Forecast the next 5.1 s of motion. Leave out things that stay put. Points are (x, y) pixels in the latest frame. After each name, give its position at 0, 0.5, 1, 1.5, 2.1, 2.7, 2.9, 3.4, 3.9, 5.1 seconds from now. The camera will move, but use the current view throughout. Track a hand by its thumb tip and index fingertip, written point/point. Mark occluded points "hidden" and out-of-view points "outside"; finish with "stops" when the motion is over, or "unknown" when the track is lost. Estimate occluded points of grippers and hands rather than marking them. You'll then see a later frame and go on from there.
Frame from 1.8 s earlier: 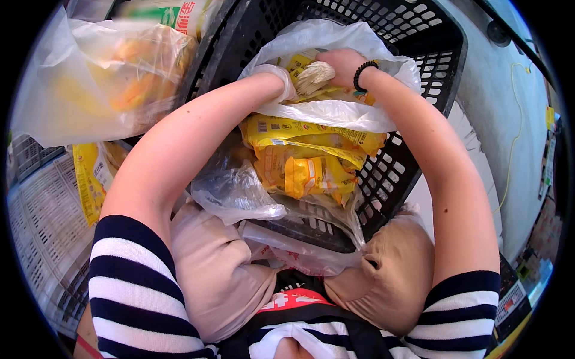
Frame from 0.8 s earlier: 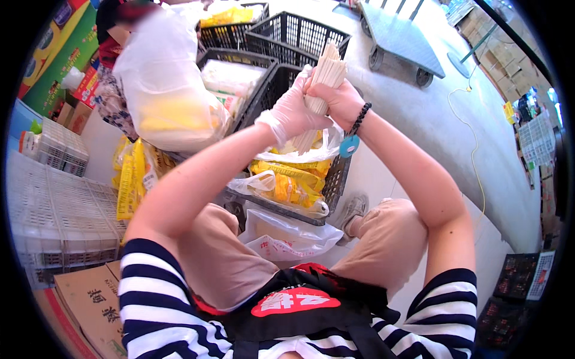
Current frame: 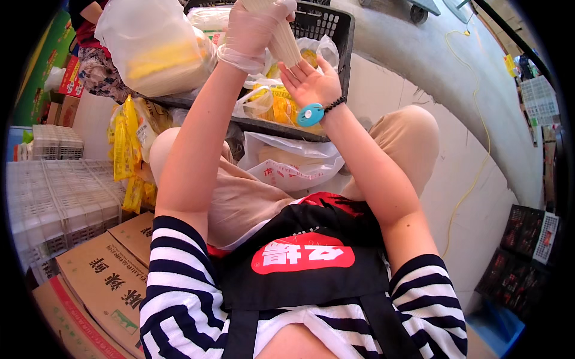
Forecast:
large bundle of dry noodles: (277, 31) (293, 28) (287, 40) (262, 39) (253, 43) (233, 66) (237, 66) (235, 67) (208, 65) (260, 12)
single dry noodle strand: hidden hidden hidden hidden hidden (290, 118) (280, 146) hidden hidden hidden
left hand: (292, 7)/outside (319, 33)/(315, 20) (305, 21)/(299, 10) (252, 4)/(249, 2) (213, 13)/(215, 12) (158, 37)/(165, 35) (163, 31)/(171, 31) (169, 30)/(174, 30) (178, 39)/(187, 40) (292, 8)/(282, 1)
right hand: (317, 54)/(291, 54) (302, 58)/(288, 47) (306, 58)/(290, 50) (315, 65)/(296, 58) (292, 101)/(292, 99) (304, 88)/(303, 89) (286, 135)/(286, 133) (271, 168)/(273, 166) (277, 158)/(279, 157) (303, 39)/(283, 33)

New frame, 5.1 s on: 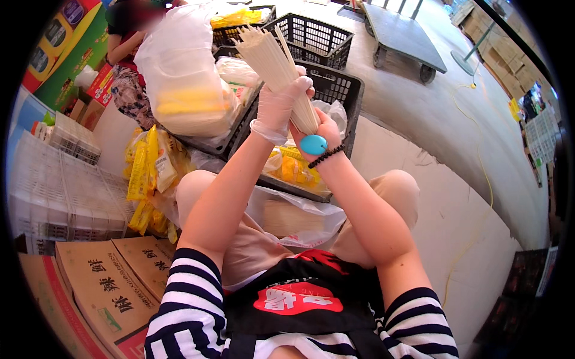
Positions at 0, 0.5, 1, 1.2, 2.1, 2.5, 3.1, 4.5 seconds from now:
large bundle of dry noodles: (281, 79) (296, 82) (300, 89) (300, 92) (297, 98) (296, 98) (296, 100) (292, 103)
left hand: (307, 81)/(300, 73) (316, 96)/(315, 89) (311, 90)/(314, 82) (311, 92)/(313, 85) (301, 85)/(294, 75) (302, 86)/(294, 74) (296, 81)/(293, 75) (286, 77)/(286, 71)
right hand: (316, 106)/(300, 99) (286, 137)/(290, 118) (286, 140)/(289, 135) (283, 143)/(285, 138) (284, 146)/(284, 141) (283, 149)/(284, 142) (283, 151)/(283, 144) (288, 145)/(290, 132)

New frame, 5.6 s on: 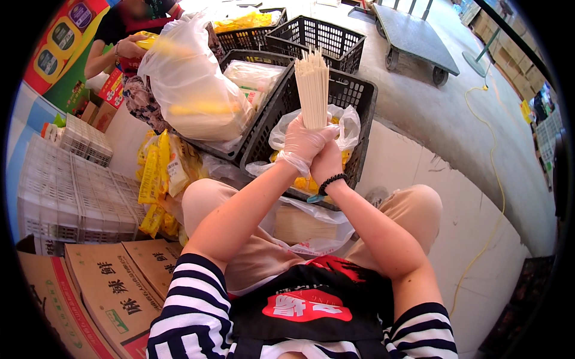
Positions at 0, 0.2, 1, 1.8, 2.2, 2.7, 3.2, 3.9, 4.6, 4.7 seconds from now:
large bundle of dry noodles: (314, 103) (315, 105) (314, 182) (316, 190) (317, 190) (315, 191) (313, 188) (313, 186) (310, 183) (308, 179)
small bunch of dry noodle strands: hidden hidden hidden hidden hidden (341, 148) (341, 144) (341, 133) (359, 108) (375, 90)
left hand: (338, 129)/(328, 119) (334, 131)/(329, 124) (328, 201)/(329, 193) (324, 211)/(333, 200) (320, 216)/(331, 206) (324, 210)/(330, 202) (326, 205)/(328, 199) (326, 202)/(329, 195) (322, 192)/(325, 190) (321, 188)/(324, 186)
right hand: (306, 145)/(313, 128) (302, 151)/(315, 131) (322, 150)/(325, 147) (340, 143)/(337, 138) (346, 143)/(343, 140) (357, 117)/(351, 112) (357, 106)/(354, 109) (351, 114)/(347, 115) (383, 84)/(377, 85) (411, 75)/(403, 74)

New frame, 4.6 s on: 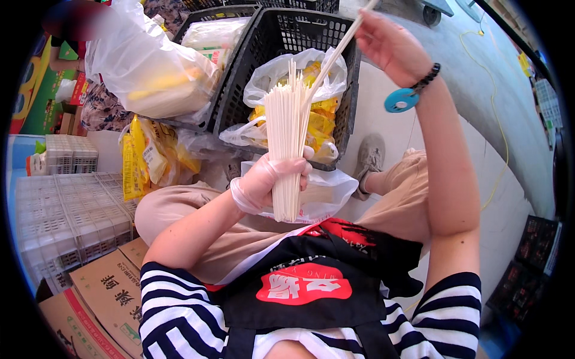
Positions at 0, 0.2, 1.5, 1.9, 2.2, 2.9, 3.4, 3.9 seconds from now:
large bundle of dry noodles: (287, 151) (285, 146) (264, 123) stops
small bunch of dry noodle strands: (340, 49) (359, 25) (286, 104) (315, 96) (299, 97) (310, 91) (311, 101) (312, 104)
left hand: (303, 162)/(309, 155) (301, 157)/(306, 151) (285, 128)/(287, 120) (285, 127)/(287, 120) (286, 128)/(285, 119) stops
right hand: (369, 17)/(360, 19) (406, 6)/(395, 6) (284, 96)/(289, 86) (294, 79)/(288, 83) (273, 102)/(278, 105) (283, 96)/(292, 104) (296, 86)/(295, 89) (301, 92)/(299, 100)

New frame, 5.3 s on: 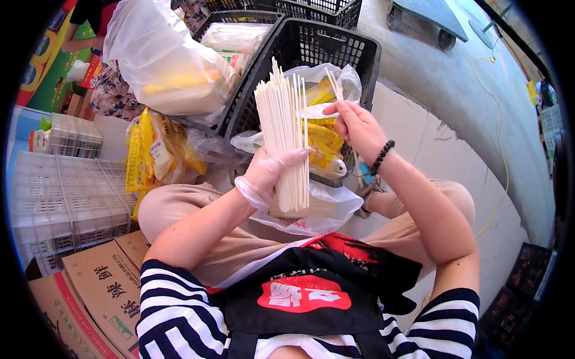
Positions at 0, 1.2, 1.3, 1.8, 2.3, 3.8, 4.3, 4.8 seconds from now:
large bundle of dry noodles: (285, 144) (276, 151) (277, 151) (281, 153) stops
small bunch of dry noodle strands: (345, 112) (341, 128) (340, 127) (339, 125) (333, 142) (335, 131) (337, 132) (327, 142)
right hand: (335, 106)/(325, 116) (323, 131)/(323, 140) (322, 131)/(320, 140) (321, 125)/(321, 129) (329, 116)/(325, 122) (309, 118)/(307, 125) (315, 115)/(313, 121) (302, 129)/(303, 133)

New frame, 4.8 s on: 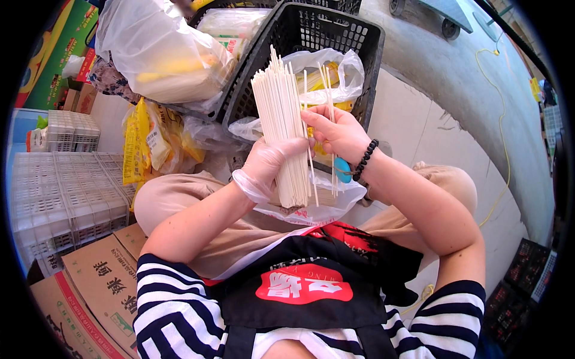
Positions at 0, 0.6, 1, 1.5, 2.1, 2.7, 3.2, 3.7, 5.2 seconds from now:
left hand: (307, 141)/(307, 133) (303, 137)/(304, 129) (300, 134)/(304, 127) (297, 134)/(302, 126) (298, 138)/(300, 132) (300, 143)/(301, 136) (303, 143)/(305, 134) (307, 147)/(304, 137) (302, 141)/(305, 134)

